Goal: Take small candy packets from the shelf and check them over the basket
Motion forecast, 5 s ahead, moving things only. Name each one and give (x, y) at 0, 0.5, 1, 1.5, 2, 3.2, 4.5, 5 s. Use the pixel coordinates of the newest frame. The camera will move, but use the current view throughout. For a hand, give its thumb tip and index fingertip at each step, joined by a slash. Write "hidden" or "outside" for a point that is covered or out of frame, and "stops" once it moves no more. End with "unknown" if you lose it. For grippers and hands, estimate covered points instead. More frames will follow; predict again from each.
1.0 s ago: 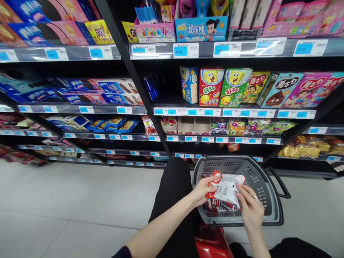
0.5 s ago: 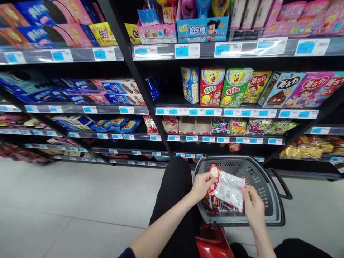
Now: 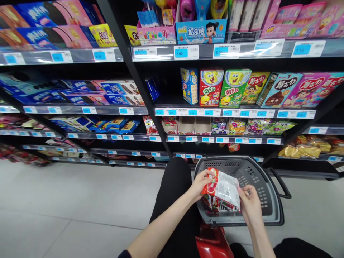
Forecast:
red and white candy packet: (224, 188) (216, 173) (225, 198) (227, 184) (228, 188) (229, 185) (213, 192) (214, 190)
left hand: (213, 177)/(213, 174) (216, 181)/(214, 169) (216, 204)/(220, 175) (218, 187)/(215, 168) (218, 185)/(219, 183) (215, 182)/(215, 187) (174, 122)/(173, 119) (171, 122)/(172, 120)
right hand: (240, 188)/(244, 190) (229, 189)/(232, 193) (237, 193)/(238, 183) (237, 191)/(237, 184) (240, 188)/(239, 189) (240, 191)/(240, 192) (214, 207)/(210, 200) (215, 207)/(212, 204)

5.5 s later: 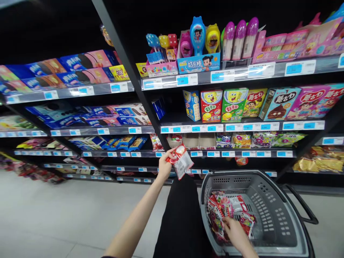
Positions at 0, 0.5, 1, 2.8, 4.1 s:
red and white candy packet: (181, 161) (227, 214) (232, 215) (230, 197) (238, 212)
left hand: (175, 159)/(174, 161) (216, 192)/(222, 192) (219, 198)/(225, 192) (229, 210)/(231, 201) (228, 209)/(229, 203)

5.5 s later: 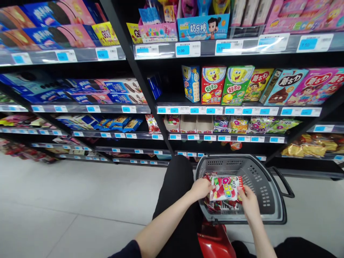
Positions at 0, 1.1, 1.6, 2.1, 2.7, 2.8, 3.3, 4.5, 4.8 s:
red and white candy packet: (226, 188) hidden hidden (217, 187) hidden hidden hidden hidden hidden
red and white candy packet: hidden hidden hidden (172, 133) (221, 181) (219, 186) (219, 179) (219, 189) (223, 183)

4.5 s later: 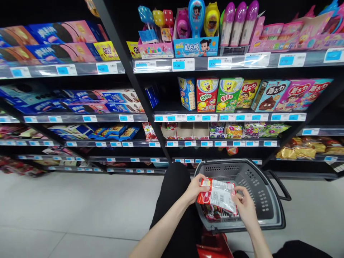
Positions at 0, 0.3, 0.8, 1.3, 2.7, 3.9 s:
red and white candy packet: (218, 195) (221, 189) (218, 184) (226, 207) (226, 195) (226, 192)
left hand: (211, 189)/(207, 183) (205, 179)/(208, 171) (218, 194)/(216, 179) (220, 214)/(224, 198) (214, 184)/(214, 186) (212, 186)/(210, 192)
right hand: (232, 194)/(233, 193) (236, 192)/(237, 189) (236, 191)/(238, 192) (234, 193)/(236, 194) (236, 194)/(237, 198) (234, 196)/(235, 202)

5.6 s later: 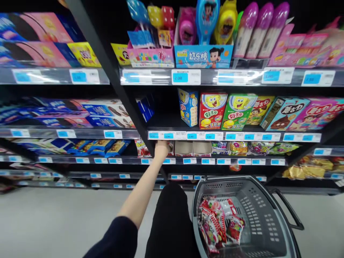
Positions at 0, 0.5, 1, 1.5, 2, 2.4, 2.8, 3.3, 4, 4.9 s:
red and white candy packet: hidden (166, 180) (219, 251) (210, 217) (216, 222) (220, 220) (219, 222) (221, 219) (222, 224) (224, 219)
left hand: (170, 141)/(170, 137) (159, 180)/(159, 180) (206, 225)/(215, 230) (200, 216)/(194, 197) (209, 225)/(208, 213) (210, 220)/(210, 217) (209, 223)/(204, 209) (210, 220)/(213, 210) (208, 215)/(207, 212) (214, 226)/(213, 220)

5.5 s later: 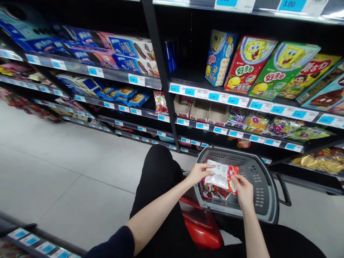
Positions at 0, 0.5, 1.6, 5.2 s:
left hand: (214, 173)/(215, 167) (213, 169)/(211, 169) (209, 167)/(207, 174) (214, 168)/(212, 155)

